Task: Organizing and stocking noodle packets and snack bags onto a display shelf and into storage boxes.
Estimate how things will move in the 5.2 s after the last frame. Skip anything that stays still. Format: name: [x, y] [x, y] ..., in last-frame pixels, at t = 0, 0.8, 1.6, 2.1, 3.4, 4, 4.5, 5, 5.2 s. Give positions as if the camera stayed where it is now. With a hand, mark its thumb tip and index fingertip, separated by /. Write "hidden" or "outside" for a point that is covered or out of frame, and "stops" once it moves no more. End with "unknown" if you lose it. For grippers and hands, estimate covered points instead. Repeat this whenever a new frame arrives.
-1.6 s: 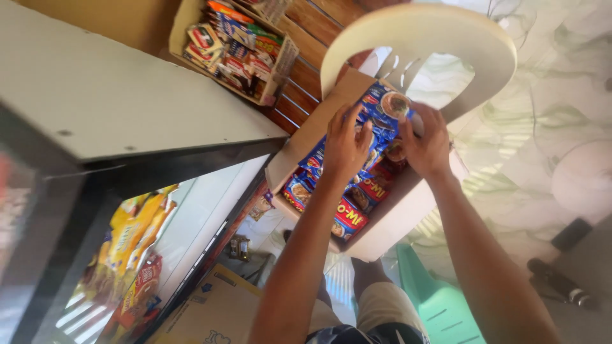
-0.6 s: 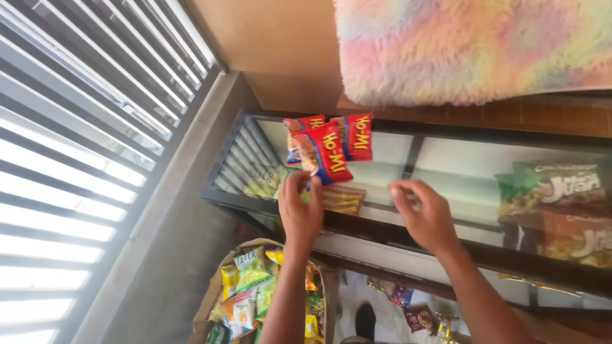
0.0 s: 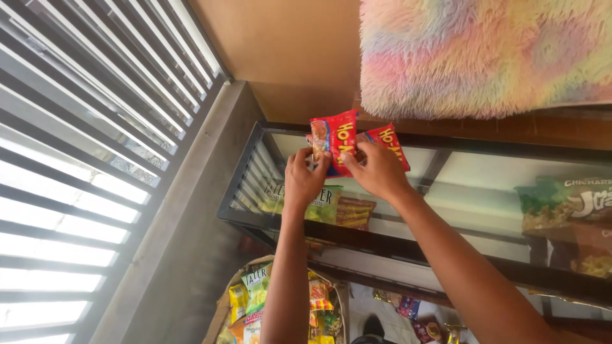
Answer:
stack of red Ho-Mi noodle packets: [334, 143] [345, 147] outside outside outside outside stops
left hand: [329, 154]/[312, 150] [345, 168]/[327, 133] outside outside outside outside outside outside outside
right hand: [342, 155]/[354, 154] [359, 164]/[363, 144] outside outside outside outside outside outside outside

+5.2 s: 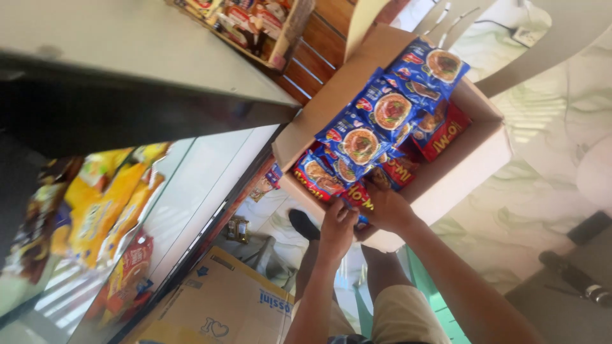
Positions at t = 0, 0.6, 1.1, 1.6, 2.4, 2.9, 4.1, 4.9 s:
red Ho-Mi noodle packet: outside outside outside outside [390, 260] [441, 136] [428, 133] [428, 133]
blue noodle packet: [355, 142] [355, 142] [355, 142] [355, 142] [355, 142] [355, 142] [355, 142] [342, 142]
left hand: [356, 209]/[356, 206] outside outside outside [375, 266]/[364, 236] [440, 169]/[435, 145] [356, 197]/[352, 187] [333, 152]/[306, 135]
right hand: [358, 208]/[364, 181] outside outside outside [403, 273]/[412, 256] [446, 149]/[470, 142] [397, 178]/[394, 176] [352, 153]/[358, 159]

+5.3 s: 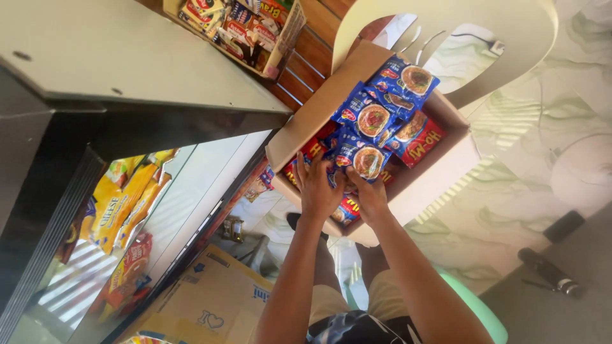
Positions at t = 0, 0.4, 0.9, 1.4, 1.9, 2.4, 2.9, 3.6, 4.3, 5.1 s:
blue noodle packet: [362, 159] [361, 162] [349, 154] [348, 157] [348, 157] [340, 150] [342, 145] [333, 161] hidden hidden
red Ho-Mi noodle packet: [294, 172] [294, 172] [294, 172] [290, 177] [378, 193] [377, 179] [375, 174] hidden hidden hidden
left hand: [339, 173]/[329, 164] [348, 165]/[335, 149] [326, 143]/[323, 124] [313, 194]/[301, 162] [365, 202]/[351, 185] [352, 176]/[346, 135] [361, 164]/[341, 130] [307, 200]/[291, 180] outside outside
right hand: [351, 167]/[350, 168] [370, 164]/[359, 167] [352, 160]/[358, 160] [324, 219]/[333, 195] [394, 195]/[400, 184] [380, 167]/[388, 159] [379, 166]/[383, 150] [349, 178]/[353, 158] outside outside

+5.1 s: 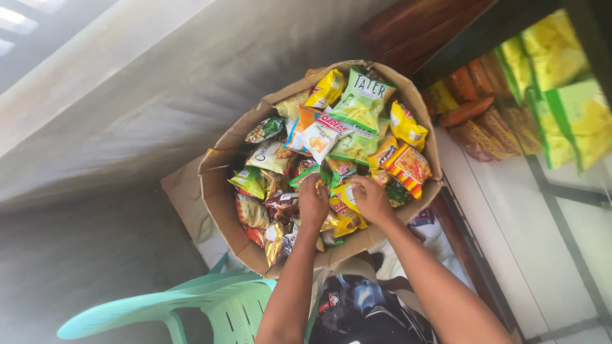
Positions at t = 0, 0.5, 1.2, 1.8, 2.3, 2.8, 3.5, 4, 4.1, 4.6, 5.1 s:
green Super Crunch corn chip bag: [341, 172] [338, 168] [363, 208] outside hidden outside [602, 286] outside outside outside outside
left hand: [321, 184]/[318, 174] [343, 166]/[327, 159] [338, 245]/[329, 211] outside unknown
right hand: [354, 186]/[350, 180] [346, 181]/[351, 168] [409, 216]/[402, 192] unknown

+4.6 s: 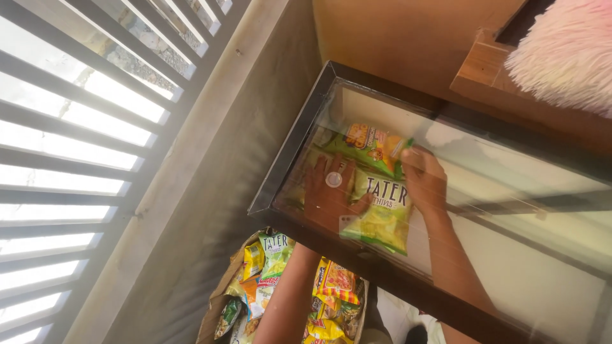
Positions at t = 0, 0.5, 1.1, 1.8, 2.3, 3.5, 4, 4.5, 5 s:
green Super Crunch corn chip bag: [280, 331] [280, 331] [280, 331] [280, 331] [280, 331] outside outside outside outside
left hand: [372, 195]/[351, 161] [367, 193]/[350, 159] [374, 173]/[354, 141] [353, 224]/[329, 199] outside outside outside unknown
right hand: [403, 153]/[410, 152] [393, 157]/[393, 152] [372, 172]/[374, 158] [372, 250]/[393, 217] outside/[342, 342] outside outside outside outside

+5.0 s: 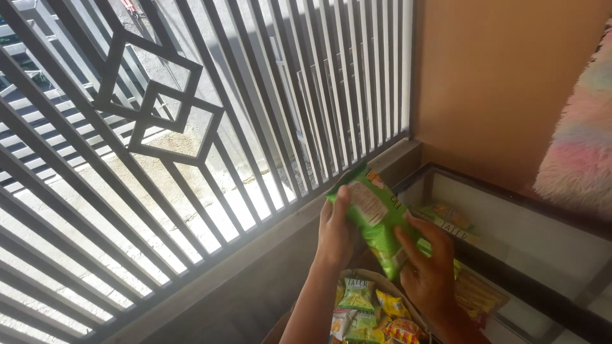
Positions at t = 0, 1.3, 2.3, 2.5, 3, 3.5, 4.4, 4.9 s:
green Super Crunch corn chip bag: [380, 218] [383, 271] [468, 229] [461, 212] [453, 199] [456, 195] hidden hidden
left hand: [341, 187]/[354, 178] [377, 268]/[368, 264] [438, 231]/[434, 221] [447, 213]/[442, 199] [450, 209]/[442, 192] [450, 206]/[441, 191] outside outside
right hand: [403, 251]/[402, 225] [413, 283]/[403, 278] [493, 234]/[496, 240] [475, 219]/[482, 222] [465, 207]/[473, 209] [464, 214]/[471, 212] outside outside

